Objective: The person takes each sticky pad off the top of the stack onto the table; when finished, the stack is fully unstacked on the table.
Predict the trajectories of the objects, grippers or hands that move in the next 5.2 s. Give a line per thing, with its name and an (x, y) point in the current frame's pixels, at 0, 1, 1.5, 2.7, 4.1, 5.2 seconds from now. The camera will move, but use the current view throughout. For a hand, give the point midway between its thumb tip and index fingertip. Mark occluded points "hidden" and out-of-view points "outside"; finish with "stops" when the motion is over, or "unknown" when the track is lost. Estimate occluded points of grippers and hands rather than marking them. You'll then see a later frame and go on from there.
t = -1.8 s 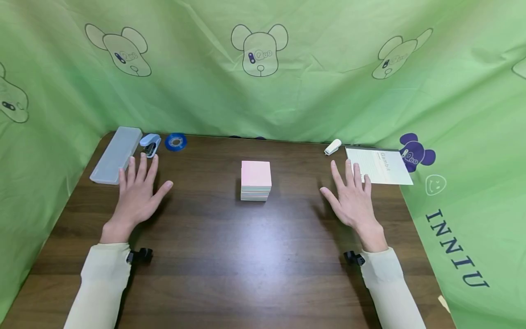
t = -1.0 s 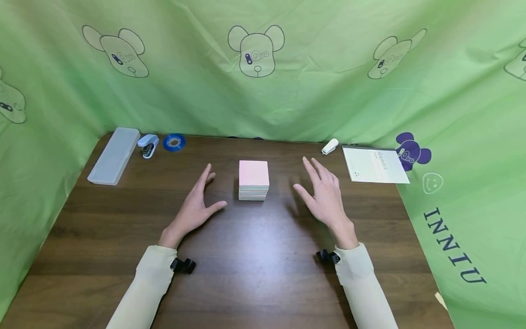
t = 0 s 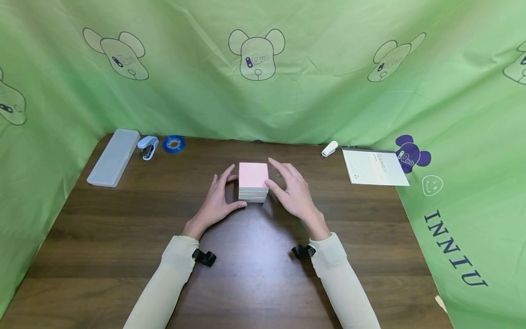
pink sticky pad: (253, 175) (253, 176) (256, 176) (260, 177) (278, 171) (287, 166)
right hand: (271, 170) (266, 175) (267, 178) (270, 180) (288, 174) (297, 168)

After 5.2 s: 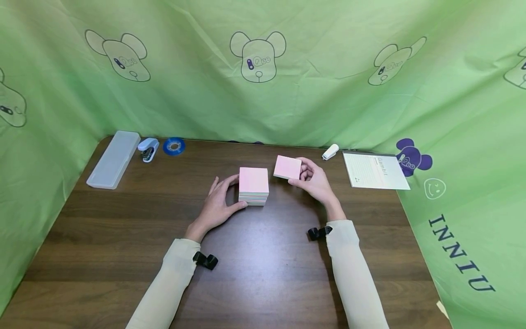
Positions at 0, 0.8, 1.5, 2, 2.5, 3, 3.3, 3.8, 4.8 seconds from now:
right hand: (297, 170) (296, 172) (294, 171) (292, 164) (292, 163) (293, 163) (295, 165) (294, 167) (274, 170)

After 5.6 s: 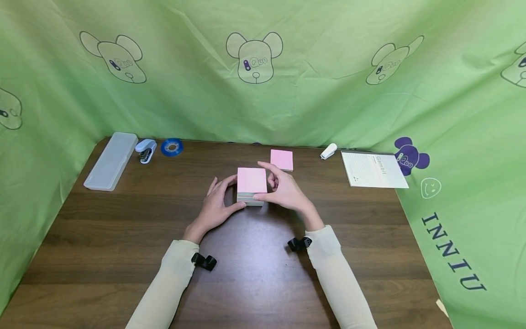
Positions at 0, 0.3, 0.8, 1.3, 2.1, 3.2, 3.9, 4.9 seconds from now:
pink sticky pad: (251, 180) (253, 180) (259, 180) (259, 180) (271, 178) (298, 177) (306, 180) (307, 175)
right hand: (260, 180) (260, 181) (265, 183) (267, 185) (278, 182) (305, 181) (315, 183) (317, 179)

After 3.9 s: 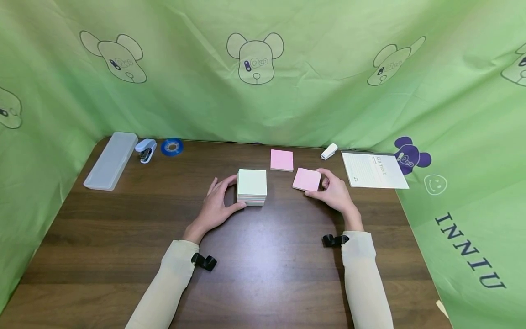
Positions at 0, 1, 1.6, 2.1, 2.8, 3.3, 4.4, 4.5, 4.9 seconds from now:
pink sticky pad: (307, 180) (308, 175) (307, 167) stops
right hand: (315, 184) (317, 179) (317, 171) (317, 166) (318, 169) (319, 169) (310, 165) (308, 165) (300, 165)

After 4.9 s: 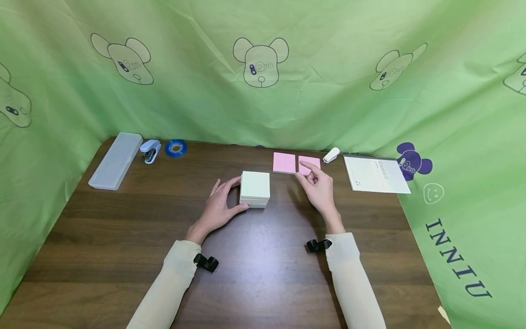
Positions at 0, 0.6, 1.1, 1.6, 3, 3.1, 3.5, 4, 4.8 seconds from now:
pale green sticky pad: (256, 185) (256, 185) (256, 185) (256, 185) (261, 185) (262, 185) (264, 188) (264, 188) (274, 186)
right hand: (302, 168) (285, 173) (271, 184) (268, 186) (270, 187) (270, 188) (272, 191) (273, 193) (282, 191)

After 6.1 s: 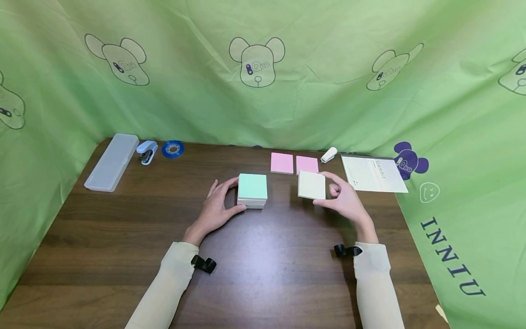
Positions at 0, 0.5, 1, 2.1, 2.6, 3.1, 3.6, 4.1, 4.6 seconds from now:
pale green sticky pad: (311, 186) (324, 185) (333, 188) (332, 188) (333, 181) (333, 178) stops
right hand: (321, 189) (334, 189) (342, 191) (342, 192) (342, 186) (342, 183) stops

